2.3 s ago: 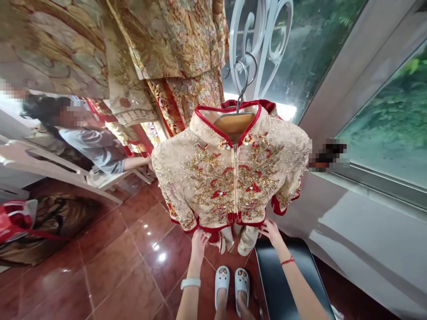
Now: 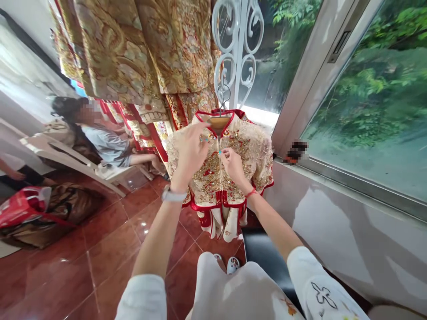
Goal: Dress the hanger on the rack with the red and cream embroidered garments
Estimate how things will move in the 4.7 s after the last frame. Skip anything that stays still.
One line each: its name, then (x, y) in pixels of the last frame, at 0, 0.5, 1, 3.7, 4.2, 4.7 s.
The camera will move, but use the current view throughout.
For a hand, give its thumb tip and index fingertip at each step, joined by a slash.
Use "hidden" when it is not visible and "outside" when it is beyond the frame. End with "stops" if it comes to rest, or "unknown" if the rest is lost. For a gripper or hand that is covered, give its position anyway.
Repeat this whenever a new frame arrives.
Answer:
cream embroidered jacket: (220, 167) (220, 171) (223, 167) hidden (319, 281) (319, 281)
cream skirt with red trim: (223, 222) (223, 222) (223, 222) (223, 222) (220, 179) (224, 183)
right hand: (223, 153)/(223, 154) (220, 145)/(219, 152) (226, 207)/(230, 209) unknown

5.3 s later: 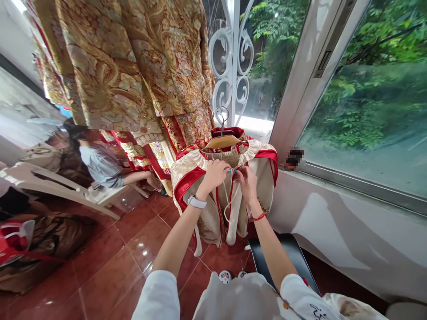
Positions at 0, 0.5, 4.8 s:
cream skirt with red trim: (225, 196) (227, 199) (310, 269)
red embroidered jacket: (231, 133) (231, 133) (221, 171)
left hand: (227, 169)/(231, 171) (228, 170)/(231, 172) (225, 160)/(223, 163)

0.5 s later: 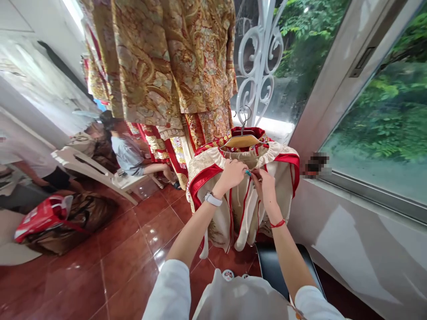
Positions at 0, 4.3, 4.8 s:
cream skirt with red trim: (242, 197) (327, 284) (327, 284)
red embroidered jacket: (251, 133) (240, 168) (231, 174)
left hand: (245, 169)/(248, 172) (241, 159)/(239, 162) (246, 210)/(245, 210)

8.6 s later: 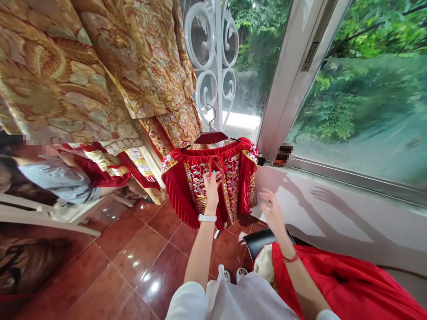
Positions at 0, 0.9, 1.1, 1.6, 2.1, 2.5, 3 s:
left hand: (215, 172)/(214, 174) (212, 180)/(215, 166) (213, 178)/(218, 171) (218, 221)/(222, 219) (210, 220)/(213, 218) (211, 170)/(209, 178) (193, 196)/(193, 203)
right hand: (256, 196)/(257, 188) (226, 174)/(227, 181) (232, 191)/(235, 193) (217, 183)/(215, 185) (213, 171)/(214, 175) (215, 173)/(213, 176) (232, 203)/(233, 209)

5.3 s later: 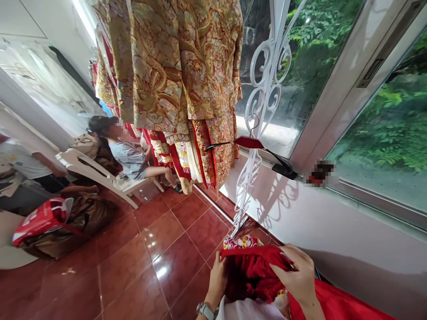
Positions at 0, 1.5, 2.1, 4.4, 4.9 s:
red embroidered skirt: (257, 271) (263, 248) (267, 253) (244, 201) (249, 197)
right hand: (275, 257)/(273, 255) (318, 219)/(323, 217) (305, 235)/(312, 217) (294, 176)/(293, 160) (300, 171)/(301, 158)

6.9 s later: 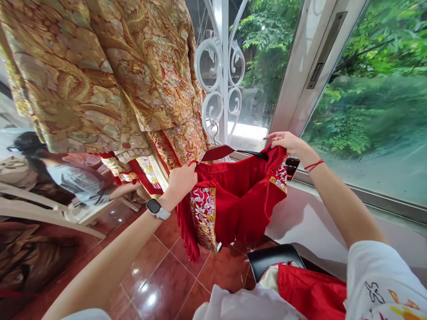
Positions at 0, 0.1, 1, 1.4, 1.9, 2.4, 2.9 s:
red embroidered skirt: (234, 200) (233, 200) (220, 204) (222, 204) (221, 207) (228, 204) (221, 203)
left hand: (192, 171)/(192, 169) (192, 172)/(192, 170) (194, 177)/(192, 165) (194, 161)/(193, 146) (195, 164)/(194, 150) (200, 166)/(202, 157) (196, 170)/(196, 160)
right hand: (270, 148)/(264, 140) (267, 143)/(262, 136) (246, 159)/(236, 147) (248, 166)/(234, 154) (247, 182)/(253, 165) (267, 141)/(256, 138) (253, 172)/(254, 158)

